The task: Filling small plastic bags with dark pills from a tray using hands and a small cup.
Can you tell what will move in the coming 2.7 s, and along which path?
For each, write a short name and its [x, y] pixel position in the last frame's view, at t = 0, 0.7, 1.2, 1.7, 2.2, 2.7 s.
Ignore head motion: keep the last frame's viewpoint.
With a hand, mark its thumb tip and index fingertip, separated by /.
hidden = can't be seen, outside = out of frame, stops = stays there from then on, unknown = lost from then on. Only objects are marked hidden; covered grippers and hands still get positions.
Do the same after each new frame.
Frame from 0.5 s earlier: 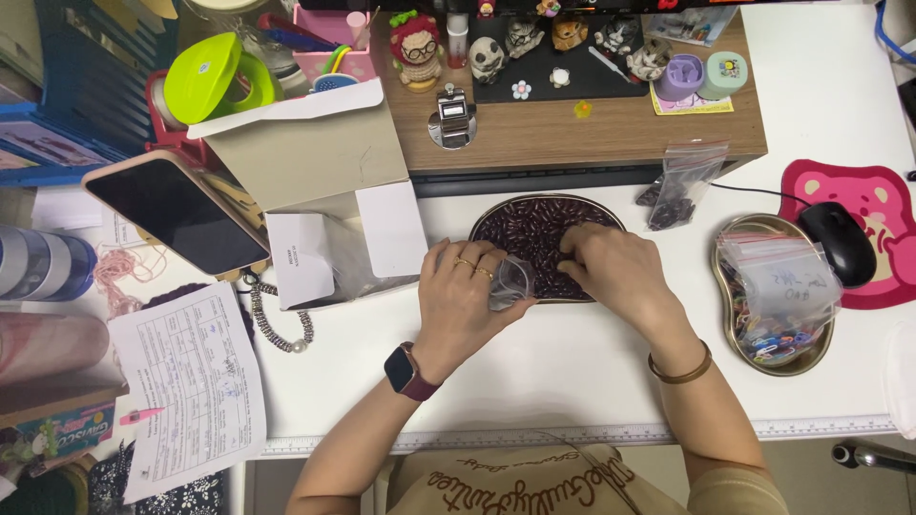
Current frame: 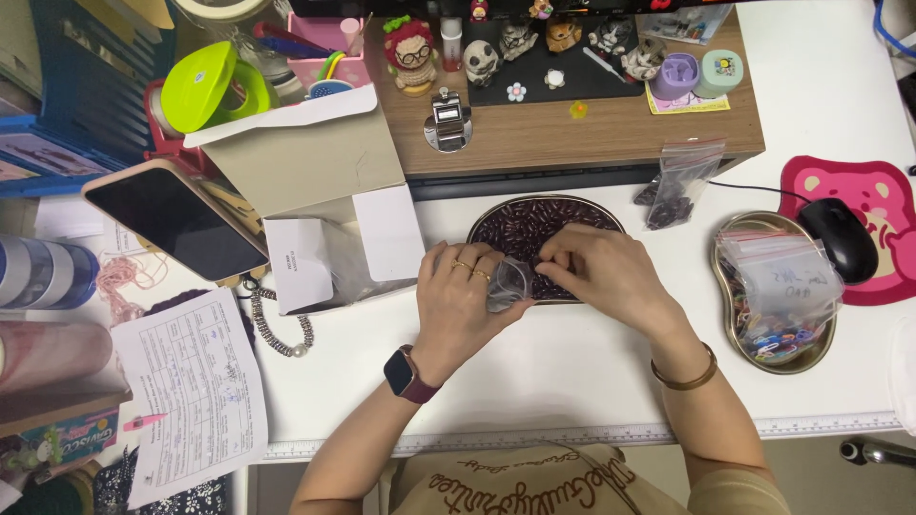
right hand: [551, 268]/[547, 264] [557, 268]/[556, 263] [549, 255]/[550, 246] [546, 259]/[543, 252] [574, 278]/[575, 274] [546, 269]/[542, 265]

